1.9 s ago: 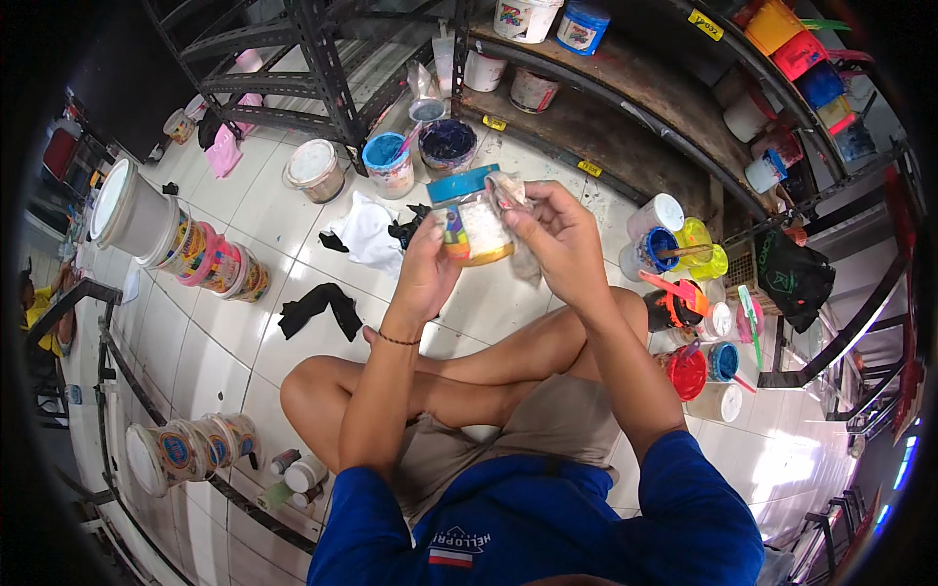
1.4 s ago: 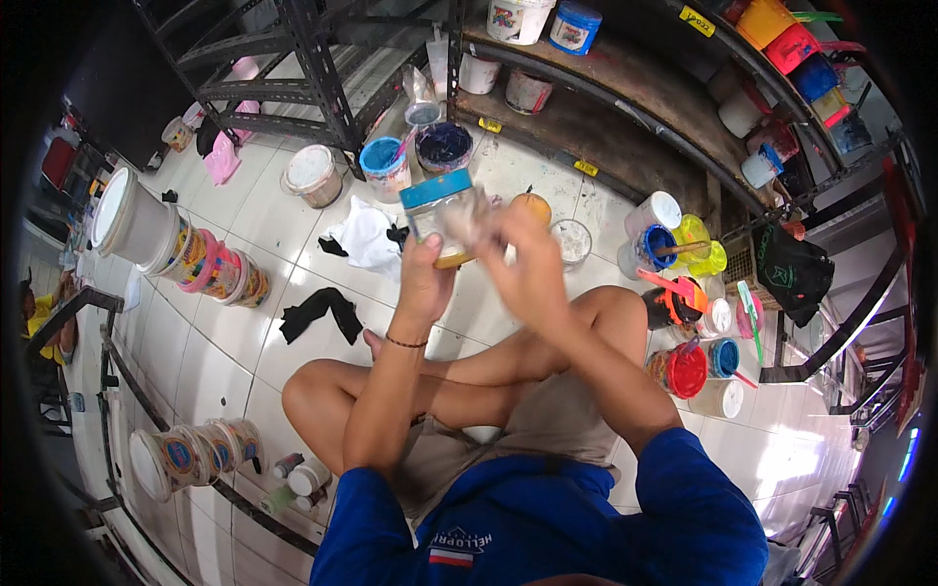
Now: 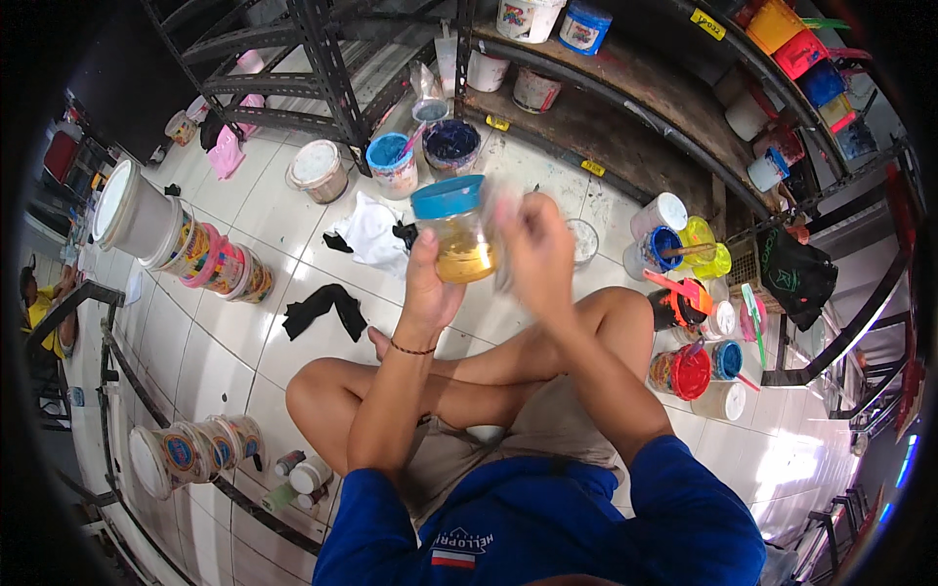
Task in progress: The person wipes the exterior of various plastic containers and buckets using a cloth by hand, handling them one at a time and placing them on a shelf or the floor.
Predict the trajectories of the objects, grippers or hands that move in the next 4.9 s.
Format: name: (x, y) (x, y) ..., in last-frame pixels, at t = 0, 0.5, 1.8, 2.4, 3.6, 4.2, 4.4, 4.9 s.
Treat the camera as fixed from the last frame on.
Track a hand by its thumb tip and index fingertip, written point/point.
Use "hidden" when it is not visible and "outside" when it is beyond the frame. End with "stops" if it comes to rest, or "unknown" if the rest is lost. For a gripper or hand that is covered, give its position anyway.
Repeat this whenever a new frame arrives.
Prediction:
clear jar with blue lid: (456, 229) (453, 209) (459, 172) (440, 168) (451, 179) (433, 228) (449, 232) (450, 238)
stained grey wiping cloth: (503, 217) (492, 209) (530, 167) (524, 172) (514, 218) (497, 287) (549, 221) (509, 226)
left hand: (410, 230)/(458, 205) (425, 206)/(463, 189) (440, 169)/(487, 146) (397, 172)/(466, 139) (389, 186)/(464, 157) (361, 250)/(469, 196) (370, 256)/(467, 186) (430, 273)/(450, 206)
right hand: (492, 217)/(503, 218) (486, 240)/(491, 221) (516, 189)/(527, 185) (512, 193)/(526, 191) (516, 239)/(532, 231) (495, 292)/(501, 285) (560, 205)/(562, 196) (499, 239)/(509, 223)

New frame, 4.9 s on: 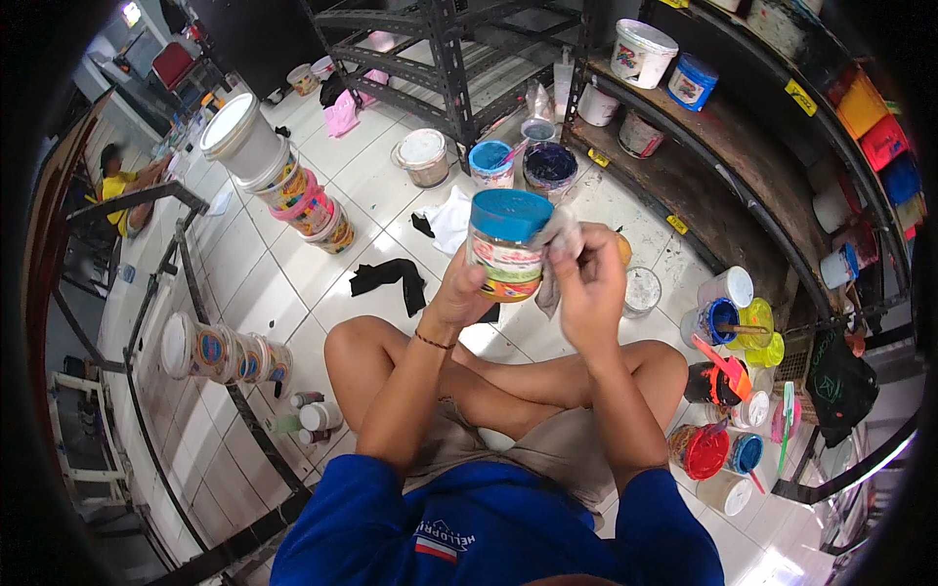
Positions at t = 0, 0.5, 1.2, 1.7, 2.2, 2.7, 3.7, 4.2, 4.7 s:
clear jar with blue lid: (509, 245) (469, 281) (294, 425) (301, 403) (311, 376) stops
stained grey wiping cloth: (557, 245) (524, 260) (552, 297) (542, 295) (634, 272) (625, 277) (623, 251) (562, 257) (547, 293)
yellow paint jar with worn dark label: (621, 249) (621, 249) (621, 249) (621, 249) (621, 249) (621, 249) (599, 256) (557, 289) (565, 289)
left hand: (477, 266)/(516, 216) (472, 321)/(423, 260) (311, 415)/(287, 428) (373, 313)/(365, 305) (554, 293)/(541, 269) (329, 392)/(305, 370) (604, 283)/(588, 244) (573, 310)/(557, 282) (560, 311)/(545, 284)
right hand: (545, 254)/(558, 242) (529, 254)/(527, 243) (550, 288)/(552, 288) (549, 288)/(553, 276) (643, 253)/(639, 249) (633, 248)/(628, 247) (620, 256)/(626, 247) (567, 270)/(565, 261) (556, 306)/(553, 297)

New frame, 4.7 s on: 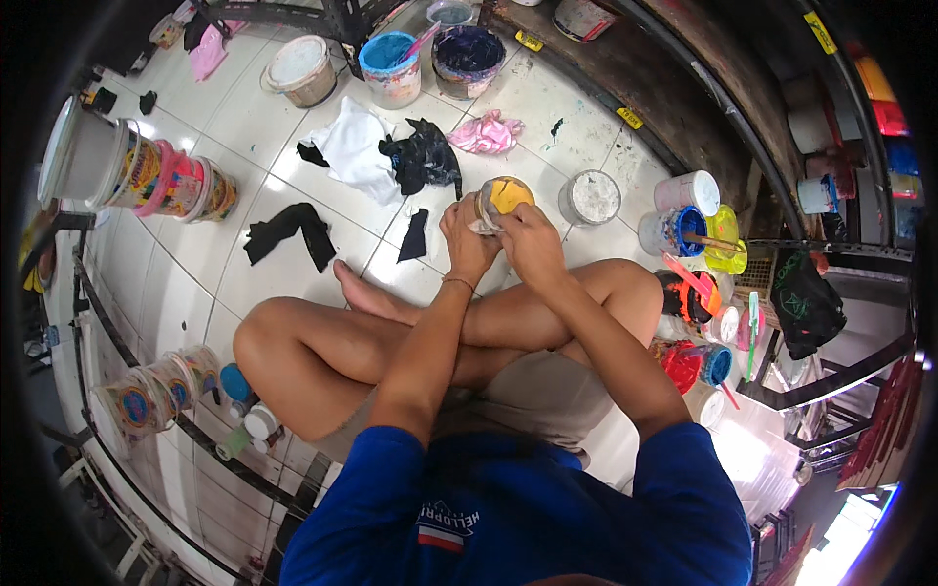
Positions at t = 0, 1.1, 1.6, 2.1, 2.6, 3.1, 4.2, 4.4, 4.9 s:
stained grey wiping cloth: (487, 214) (487, 207) (521, 237) (541, 128) (527, 126) (503, 163) (510, 192) (534, 144) (493, 140)
yellow paint jar with worn dark label: (506, 202) (506, 198) (505, 204) (494, 158) (465, 154) (437, 135) (427, 122) (400, 116) (386, 115)
left hand: (502, 228)/(479, 198) (507, 230)/(477, 194) (512, 230)/(483, 194) (508, 189)/(504, 154) (456, 181)/(476, 151) (390, 166)/(451, 127) (347, 174)/(457, 106) (322, 152)/(427, 99) (354, 147)/(425, 109)
right hand: (500, 229)/(495, 218) (502, 218)/(500, 204) (522, 230)/(528, 233) (529, 135)/(538, 121) (519, 147)/(528, 137) (489, 202)/(503, 186) (490, 212)/(497, 200) (534, 159)/(536, 142) (447, 186)/(453, 168)

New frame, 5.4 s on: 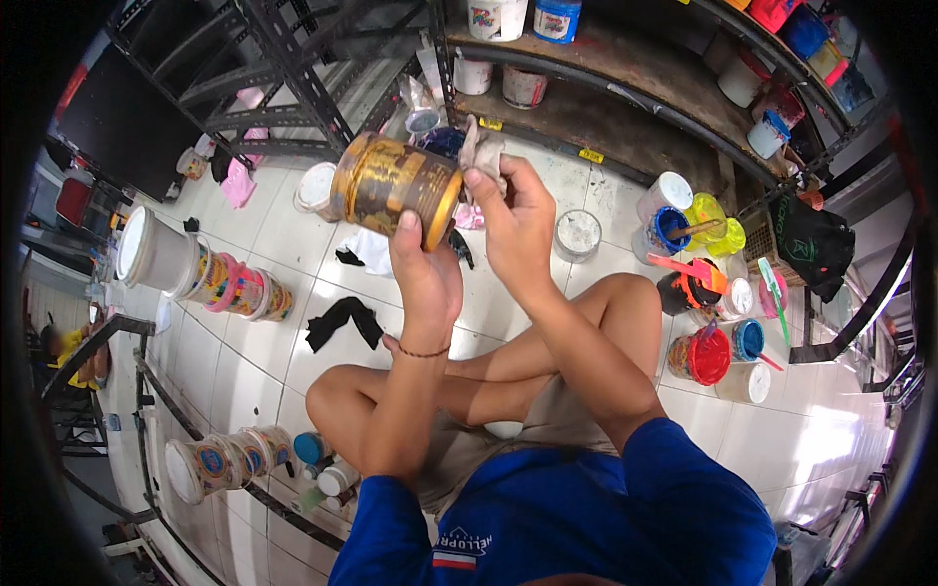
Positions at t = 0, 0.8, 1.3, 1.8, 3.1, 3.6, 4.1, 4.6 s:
stained grey wiping cloth: (482, 154) (467, 187) (447, 225) (488, 142) (462, 243) (469, 203) (451, 214) (488, 200)
yellow paint jar with worn dark label: (397, 190) (404, 170) (411, 168) (402, 180) (407, 196) (432, 216) (419, 236) (435, 264)
left hand: (393, 212)/(414, 177) (370, 202)/(429, 146) (366, 202)/(431, 157) (370, 229)/(410, 162) (346, 241)/(418, 184) (374, 243)/(438, 195) (386, 262)/(439, 231) (372, 273)/(447, 245)
right hand: (460, 192)/(469, 183) (470, 203)/(483, 189) (463, 243)/(464, 230) (483, 185)/(493, 168) (475, 281)/(470, 265) (476, 254)/(467, 225) (470, 251)/(457, 233) (481, 200)/(470, 183)

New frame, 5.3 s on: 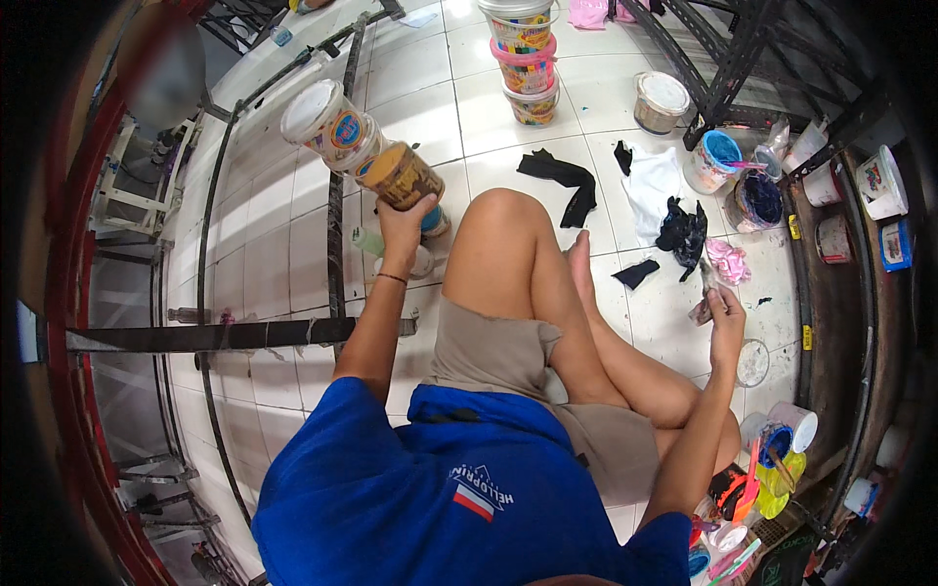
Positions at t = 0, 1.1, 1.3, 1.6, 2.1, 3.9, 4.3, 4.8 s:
stained grey wiping cloth: (708, 293) (693, 314) (691, 311) (691, 313) (694, 312) (688, 302) (692, 301) (684, 311)
yellow paint jar with worn dark label: (400, 176) (479, 189) (451, 222) (446, 219) (446, 219) hidden hidden hidden
left hand: (432, 195)/(400, 185) (503, 216)/(483, 207) (479, 248)/(461, 239) (423, 234)/(411, 213) (415, 213)/(415, 177) unknown
right hand: (711, 291)/(706, 286) (696, 310)/(694, 308) (691, 308)/(691, 307) (690, 312)/(690, 310) (695, 308)/(693, 307) (679, 300)/(689, 296) (681, 303)/(693, 297) (681, 311)/(688, 306)

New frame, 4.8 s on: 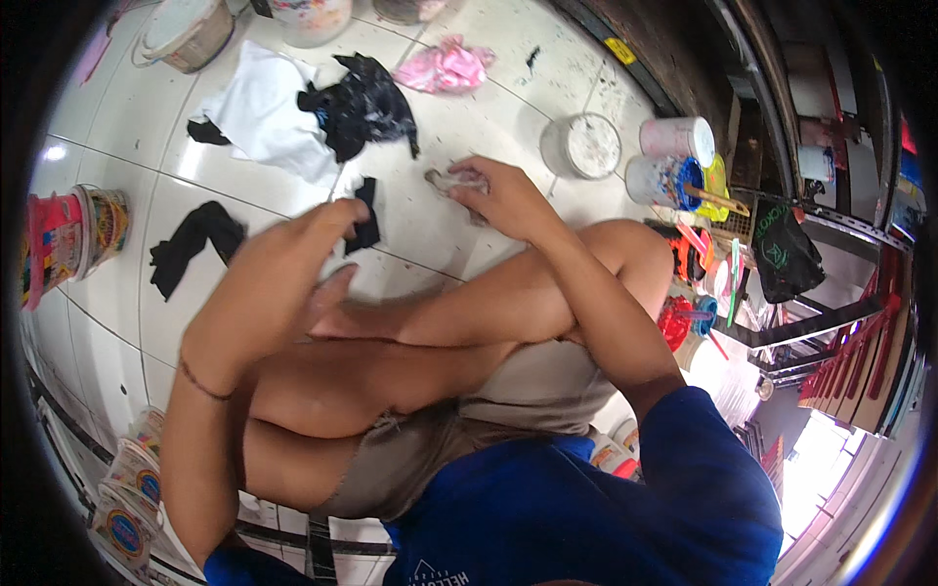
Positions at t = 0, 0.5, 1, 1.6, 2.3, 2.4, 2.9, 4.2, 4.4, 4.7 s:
stained grey wiping cloth: (456, 186) (454, 180) (426, 181) (435, 170) (458, 188) (458, 188) (458, 188) (438, 168) (515, 139) (510, 147)
white tub with red lid: outside outside outside outside outside outside outside (325, 145) (438, 157) (444, 172)
left hand: (343, 272)/(359, 216) (332, 242)/(333, 200) (326, 235)/(327, 206) (339, 198)/(336, 181) outside outside outside (379, 193)/(308, 155) (439, 213)/(390, 142) (449, 220)/(416, 145)
right hand: (453, 191)/(454, 169) (451, 191)/(451, 177) (422, 190)/(431, 178) (420, 205)/(418, 197) (381, 229)/(381, 207) (379, 233)/(377, 212) (372, 236)/(371, 212) (457, 178)/(447, 162) (500, 146)/(504, 123) (497, 176)/(496, 152)

